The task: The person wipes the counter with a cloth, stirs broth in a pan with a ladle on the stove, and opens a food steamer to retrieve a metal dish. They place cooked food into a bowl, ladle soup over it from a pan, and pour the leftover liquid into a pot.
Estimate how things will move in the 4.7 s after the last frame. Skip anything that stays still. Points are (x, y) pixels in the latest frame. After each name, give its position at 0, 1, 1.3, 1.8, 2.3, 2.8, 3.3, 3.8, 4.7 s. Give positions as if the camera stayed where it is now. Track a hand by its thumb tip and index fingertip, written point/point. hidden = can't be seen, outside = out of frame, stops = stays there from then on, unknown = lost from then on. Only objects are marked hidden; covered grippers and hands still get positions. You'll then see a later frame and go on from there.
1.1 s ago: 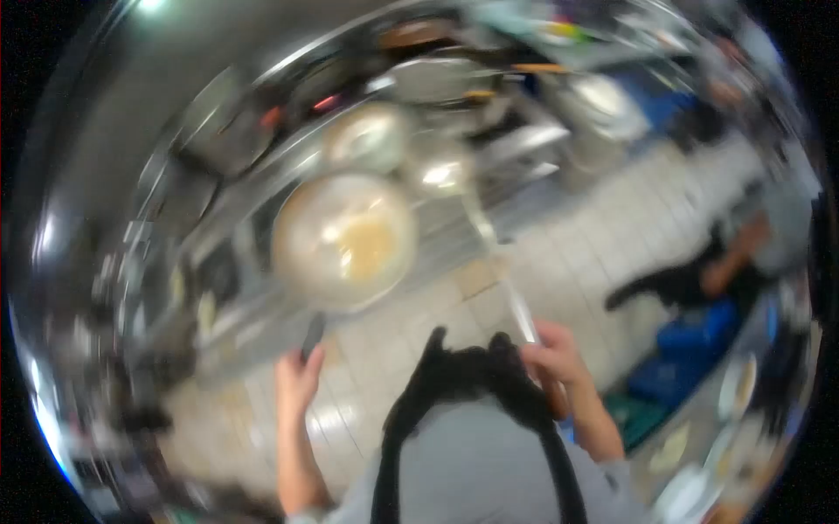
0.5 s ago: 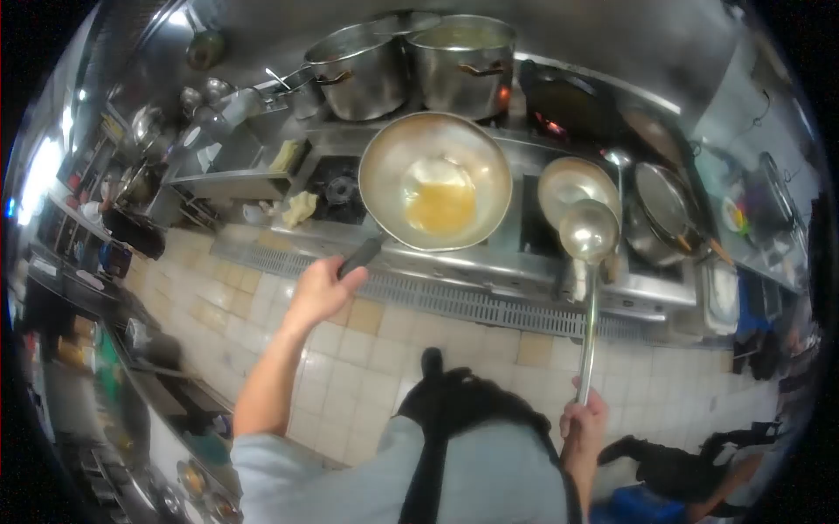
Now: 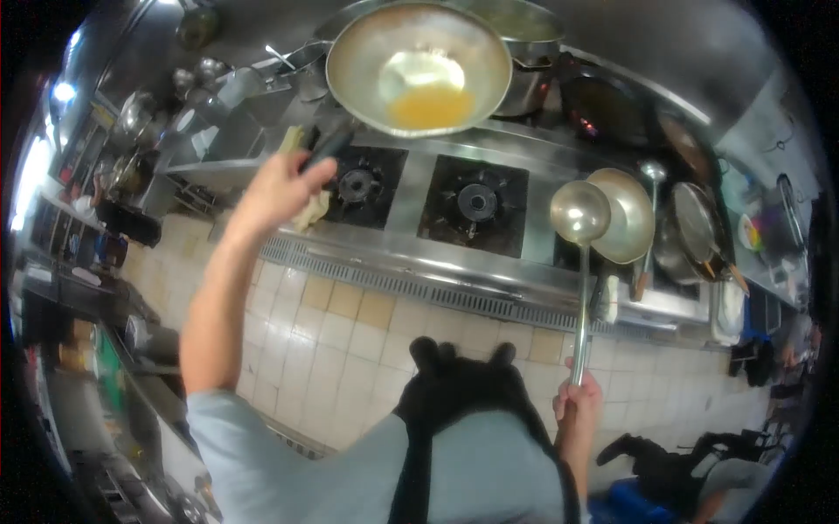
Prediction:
metal pan with black handle: (418, 71) outside outside outside (311, 149) (310, 199) (347, 175) (342, 167) (332, 155)
long-handled steel ladle: (583, 269) (604, 196) (601, 189) (578, 185) (490, 222) (390, 203) (345, 179) (320, 128) (267, 65)
left hand: (333, 164)/(318, 183) (449, 3)/(427, 6) outside (421, 33)/(397, 39) (294, 251)/(296, 269) (280, 281)/(275, 278) (306, 233)/(303, 228) (293, 220)/(283, 207) (263, 79)/(273, 76)
right hand: (573, 386)/(569, 363) (600, 303)/(600, 277) (595, 290)/(597, 268) (590, 283)/(584, 279) (545, 308)/(535, 291) (423, 305)/(419, 285) (385, 262)/(381, 252) (353, 192)/(352, 184) (344, 204)/(351, 203)

